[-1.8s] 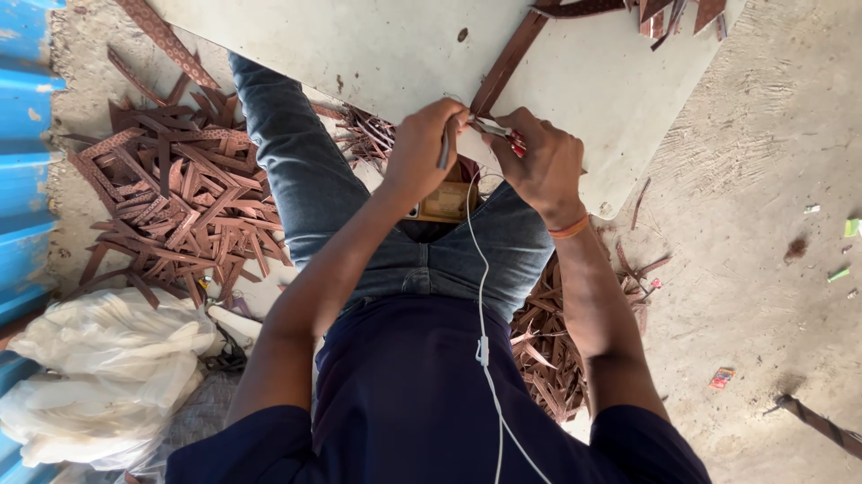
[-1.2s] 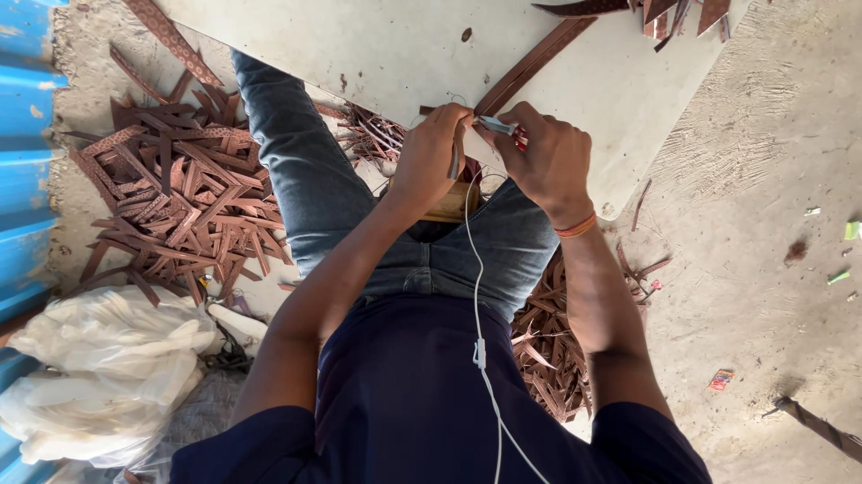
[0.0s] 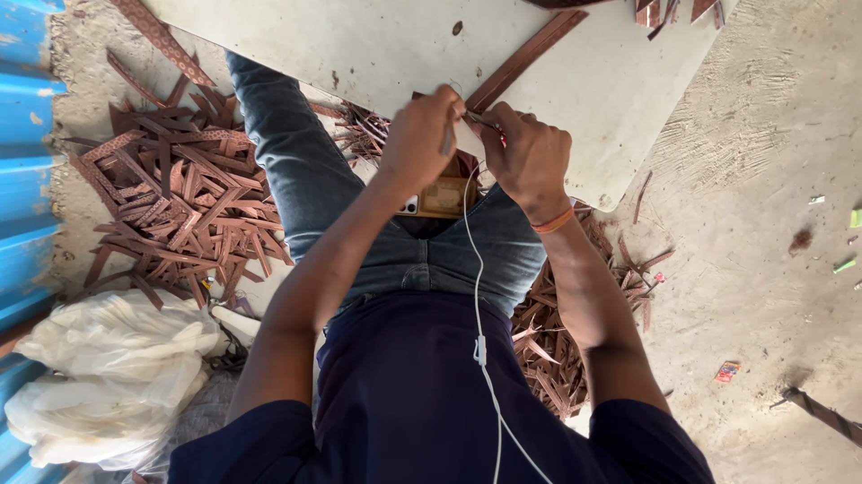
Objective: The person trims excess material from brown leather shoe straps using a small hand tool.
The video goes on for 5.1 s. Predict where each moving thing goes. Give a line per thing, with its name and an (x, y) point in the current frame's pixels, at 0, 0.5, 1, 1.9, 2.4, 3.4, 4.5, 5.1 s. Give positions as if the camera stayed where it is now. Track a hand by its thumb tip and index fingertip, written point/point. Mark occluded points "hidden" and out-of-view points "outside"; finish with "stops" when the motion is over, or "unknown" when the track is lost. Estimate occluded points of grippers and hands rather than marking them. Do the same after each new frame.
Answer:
red-handled thread snips: (486, 122) (484, 123) (488, 122) (483, 124) (486, 120) (479, 127) (325, 236) (572, 146)
brown Y-shaped leather strap: (471, 108) (471, 108) (471, 108) (473, 112) (473, 109) (470, 112) (259, 210) hidden
left hand: (453, 106)/(453, 109) (450, 107)/(454, 111) (453, 117)/(456, 117) (437, 104)/(447, 108) (442, 111)/(451, 113) (435, 113)/(443, 114) (369, 192)/(364, 170) outside
right hand: (478, 123)/(488, 123) (476, 123)/(489, 121) (475, 121)/(491, 118) (478, 124)/(491, 123) (474, 119)/(489, 117) (467, 128)/(479, 122) (344, 226)/(313, 190) (562, 131)/(553, 132)

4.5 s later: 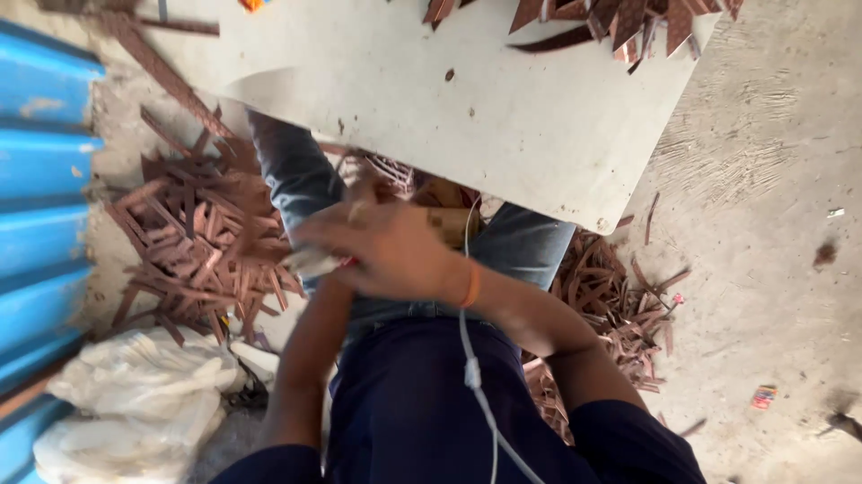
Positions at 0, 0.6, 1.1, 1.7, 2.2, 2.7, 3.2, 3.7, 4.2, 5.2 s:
red-handled thread snips: (327, 262) (565, 170) (573, 174) (592, 199) (547, 138) (531, 168) (512, 169) (502, 163) stops
brown Y-shaped leather strap: hidden hidden (655, 63) (482, 126) (478, 131) (483, 137) (485, 138) (483, 136) (480, 136) (479, 142)
left hand: (375, 219)/(369, 199) (634, 0)/outside (624, 76)/(666, 48) (475, 141)/(480, 121) (485, 147)/(479, 132) (483, 138)/(481, 137) (482, 143)/(477, 144) (484, 142)/(477, 145) (476, 136)/(473, 139) (477, 147)/(471, 147)
right hand: (346, 252)/(316, 220) (554, 156)/(546, 158) (563, 156)/(552, 159) (585, 181)/(585, 174) (532, 140)/(544, 137) (506, 161)/(521, 138) (505, 160)/(507, 144) (499, 156)/(500, 147) (503, 154)/(506, 143) (496, 160)/(502, 151)

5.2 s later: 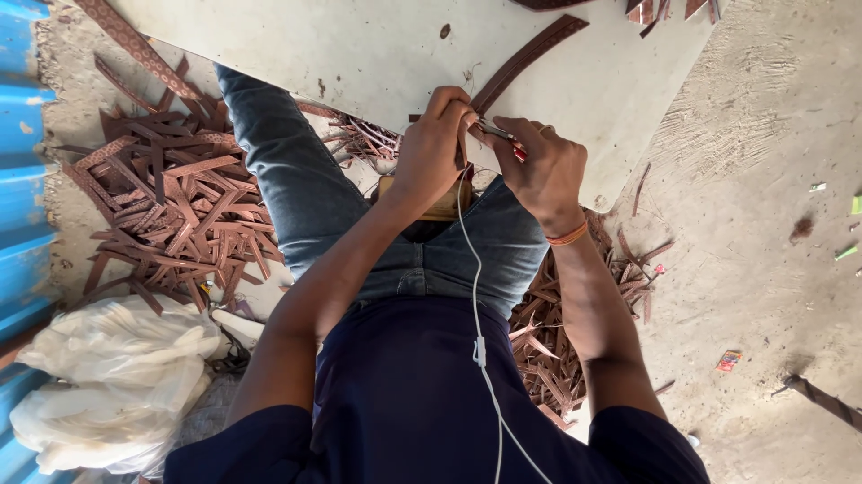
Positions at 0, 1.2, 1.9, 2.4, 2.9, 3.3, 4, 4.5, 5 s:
red-handled thread snips: (504, 136) (499, 129) (497, 128) (490, 128) (490, 127) (491, 125) (491, 124) (482, 124) (476, 124)
left hand: (474, 118)/(467, 118) (463, 106)/(462, 108) (458, 121)/(458, 115) (455, 118)/(453, 115) (451, 121)/(449, 113) (436, 105)/(441, 110) (438, 104)/(441, 108) (433, 108)/(437, 109) (429, 99)/(435, 108)
right hand: (494, 132)/(501, 122) (493, 127)/(500, 116) (489, 125)/(495, 117) (482, 123)/(488, 119) (478, 125)/(489, 118) (481, 124)/(491, 119) (477, 124)/(491, 118) (470, 121)/(482, 117) (468, 124)/(479, 121)

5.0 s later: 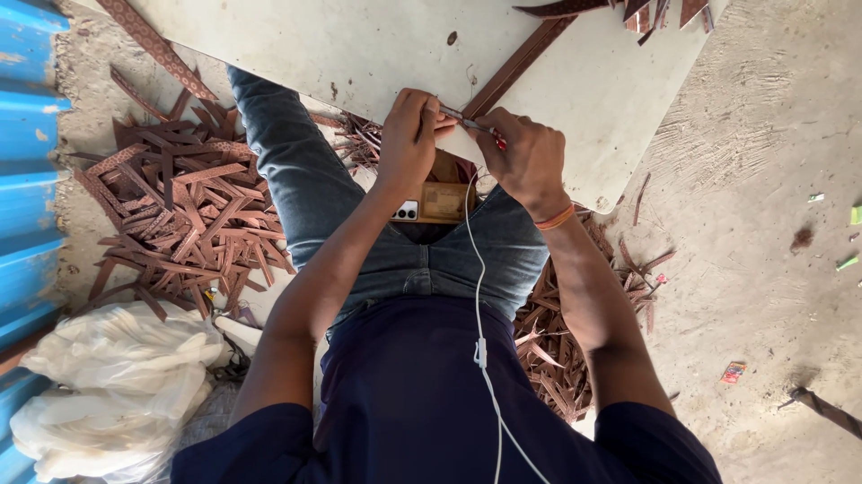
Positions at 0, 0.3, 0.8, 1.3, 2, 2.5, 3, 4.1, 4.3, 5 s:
red-handled thread snips: (481, 128) (480, 128) (482, 126) (504, 145) (367, 220) (581, 141) (578, 136) (529, 140) (524, 118) (490, 134)
brown Y-shaped leather strap: (469, 116) (468, 114) (470, 112) (461, 112) (328, 177) hidden hidden hidden hidden hidden
left hand: (435, 102)/(441, 112) (433, 101)/(441, 113) (436, 106)/(440, 113) (416, 110)/(430, 111) (372, 168)/(373, 154) (530, 69)/(524, 62) outside (474, 121)/(473, 93) (472, 124)/(466, 92) (471, 125)/(473, 107)
right hand: (473, 127)/(483, 124) (472, 128)/(483, 124) (472, 126)/(484, 121) (468, 138)/(502, 115) (367, 236)/(351, 177) (569, 122)/(559, 120) (566, 117)/(553, 118) (507, 129)/(520, 114) (515, 112)/(526, 94) (482, 128)/(485, 119)

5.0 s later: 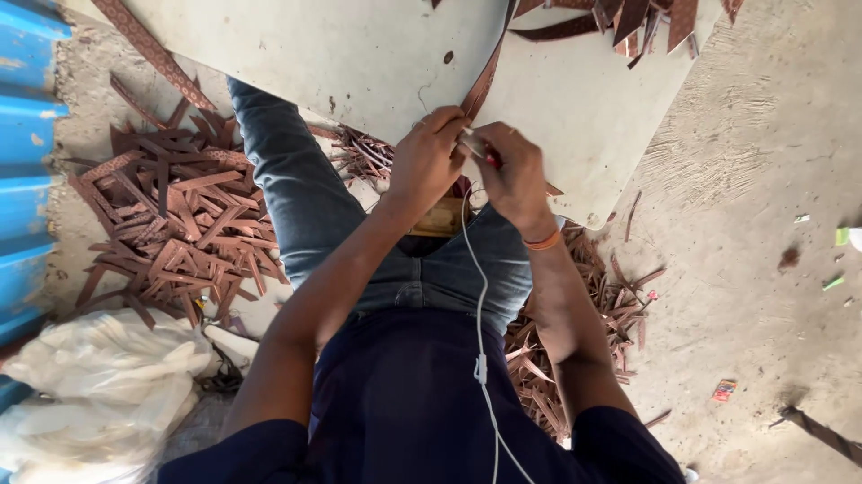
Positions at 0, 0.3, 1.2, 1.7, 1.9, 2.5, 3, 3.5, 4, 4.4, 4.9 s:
red-handled thread snips: (482, 151) (515, 147) (486, 141) (488, 141) (484, 138) (475, 139) (474, 138) (476, 140) (479, 142) (488, 143) (486, 143)
left hand: (464, 141)/(466, 124) (461, 127)/(463, 125) (467, 126)/(457, 125) (457, 123)/(454, 123) (456, 123)/(453, 124) (455, 134)/(452, 130) (452, 132)/(449, 130) (453, 136)/(451, 133) stops
right hand: (475, 145)/(478, 136) (494, 140)/(504, 130) (478, 139)/(483, 130) (486, 143)/(486, 127) (483, 140)/(484, 124) (476, 137)/(478, 129) (475, 141)/(478, 129) (480, 135)/(481, 131) (476, 139)/(477, 135) (478, 138)/(485, 131) (480, 141)/(486, 134)

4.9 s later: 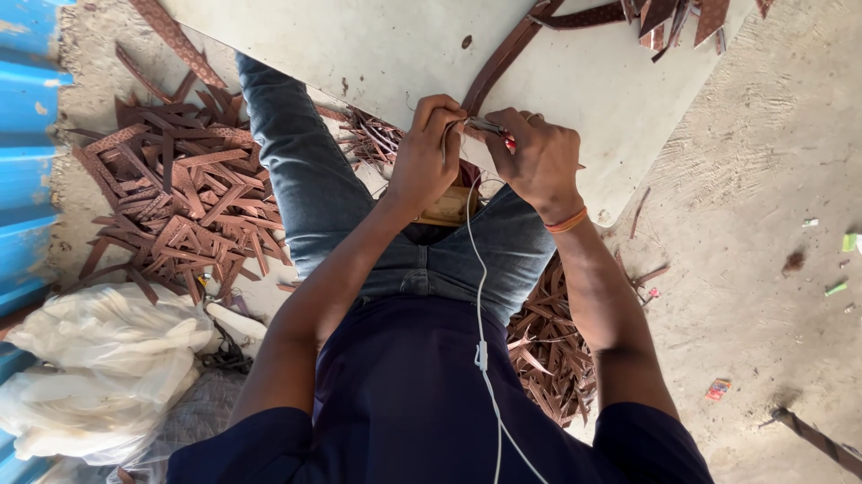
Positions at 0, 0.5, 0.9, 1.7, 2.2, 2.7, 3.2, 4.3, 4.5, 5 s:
red-handled thread snips: (494, 130) (505, 134) (500, 131) (505, 120) (529, 128) (503, 110) (492, 105) (486, 105) (482, 107) (480, 107)
brown Y-shaped leather strap: (469, 113) (480, 117) (471, 113) (471, 97) (496, 96) (482, 78) (461, 84) (463, 90) stops
left hand: (458, 126)/(459, 119) (469, 128)/(469, 123) (454, 125)/(460, 122) (469, 130)/(460, 114) (470, 142)/(486, 117) (475, 111)/(477, 92) (455, 88)/(452, 89) (447, 99)/(447, 94) stops
right hand: (488, 127)/(494, 120) (491, 126)/(500, 128) (493, 122)/(494, 120) (490, 120)/(495, 102) (511, 113)/(517, 111) (481, 104)/(486, 99) (484, 100)/(491, 87) (477, 95)/(486, 98) (469, 104)/(485, 102) (465, 107)/(482, 105)

